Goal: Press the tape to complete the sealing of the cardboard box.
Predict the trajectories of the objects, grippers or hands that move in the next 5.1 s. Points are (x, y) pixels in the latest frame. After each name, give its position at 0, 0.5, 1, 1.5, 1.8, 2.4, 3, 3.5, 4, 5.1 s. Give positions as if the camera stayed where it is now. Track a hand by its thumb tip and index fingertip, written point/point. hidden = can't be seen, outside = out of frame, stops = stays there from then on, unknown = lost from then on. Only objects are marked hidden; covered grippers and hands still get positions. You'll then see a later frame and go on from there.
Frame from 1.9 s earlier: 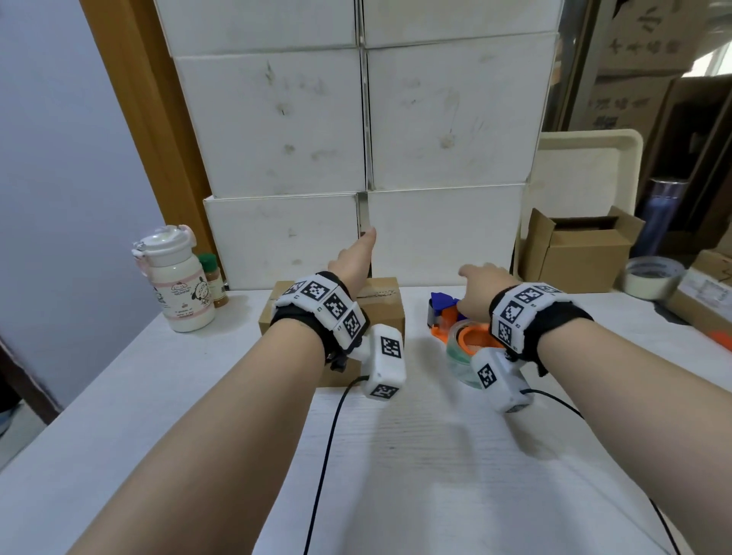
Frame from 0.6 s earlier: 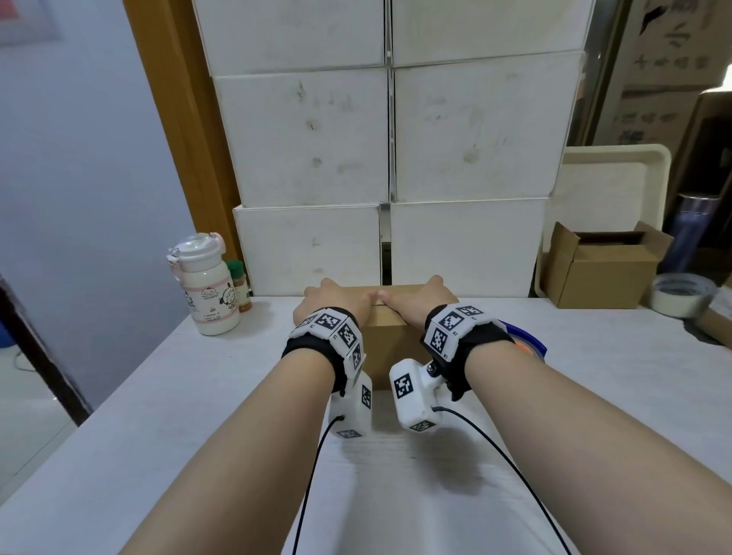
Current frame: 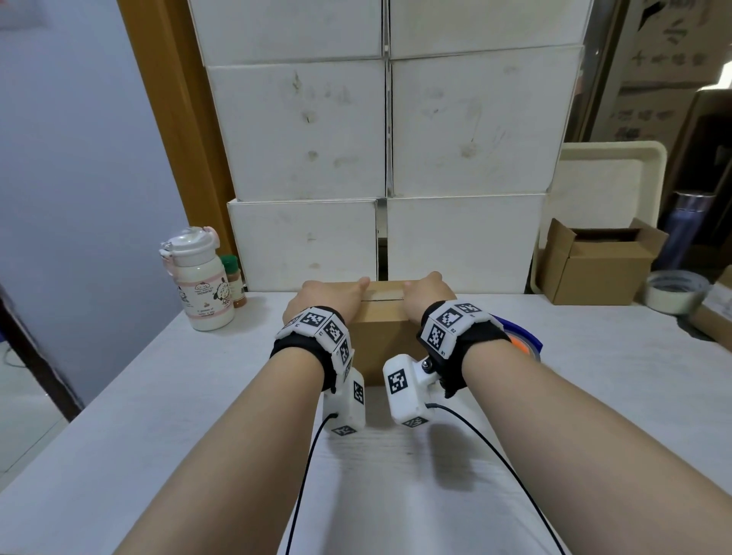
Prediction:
left hand: (366, 277)/(332, 306) (372, 287)/(335, 304) (356, 281)/(332, 304) (319, 295)/(318, 292) (326, 286)/(317, 295) (317, 277)/(324, 296) (308, 277)/(327, 291) (303, 279)/(335, 295) (306, 272)/(339, 292) (360, 285)/(343, 284)
right hand: (413, 286)/(429, 285) (399, 285)/(426, 289) (432, 294)/(427, 294) (430, 285)/(420, 295) (426, 285)/(409, 297) (425, 283)/(409, 294) (430, 289)/(421, 291) (439, 281)/(412, 295) (436, 284)/(411, 296) (389, 285)/(409, 284)

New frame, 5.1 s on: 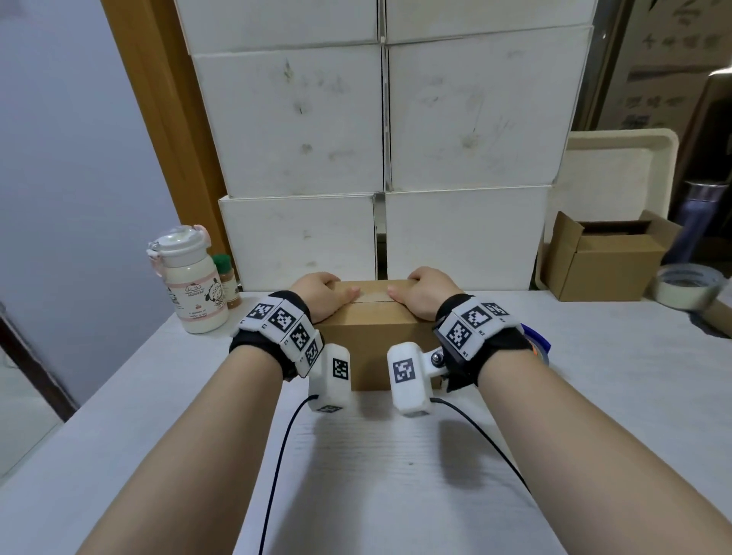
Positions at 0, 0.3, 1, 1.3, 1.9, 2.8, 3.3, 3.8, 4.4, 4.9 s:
left hand: (357, 284)/(340, 284) (363, 279)/(339, 282) (362, 293)/(340, 273) (343, 289)/(340, 271) (329, 302)/(324, 265) (326, 286)/(321, 276) (359, 286)/(327, 285) (332, 283)/(330, 279) (336, 265)/(290, 275) (331, 299)/(293, 280)
right hand: (388, 284)/(409, 282) (388, 272)/(409, 279) (380, 292)/(429, 259) (403, 293)/(437, 261) (422, 307)/(435, 268) (405, 291)/(421, 288) (387, 286)/(424, 282) (414, 287)/(422, 274) (412, 253)/(459, 255) (417, 296)/(439, 277)

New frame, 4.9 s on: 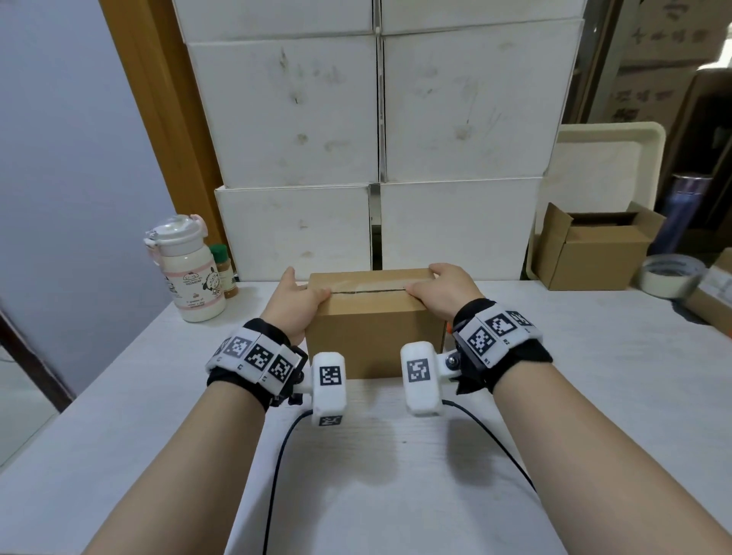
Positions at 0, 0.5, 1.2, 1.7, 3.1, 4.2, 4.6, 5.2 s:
small taped brown cardboard box: (372, 322) (372, 319) (379, 307) (381, 298) (379, 310) stops
left hand: (328, 287)/(290, 269) (300, 298)/(298, 282) (300, 245)/(338, 268) (292, 220)/(329, 253) (331, 269)/(316, 286) (363, 277)/(342, 284) (342, 273)/(326, 285) (300, 293)/(299, 294)
right hand: (411, 284)/(433, 265) (445, 285)/(449, 263) (413, 258)/(416, 286) (463, 225)/(438, 264) (413, 273)/(444, 270) (408, 278)/(436, 283) (423, 277)/(426, 295) (455, 273)/(445, 297)

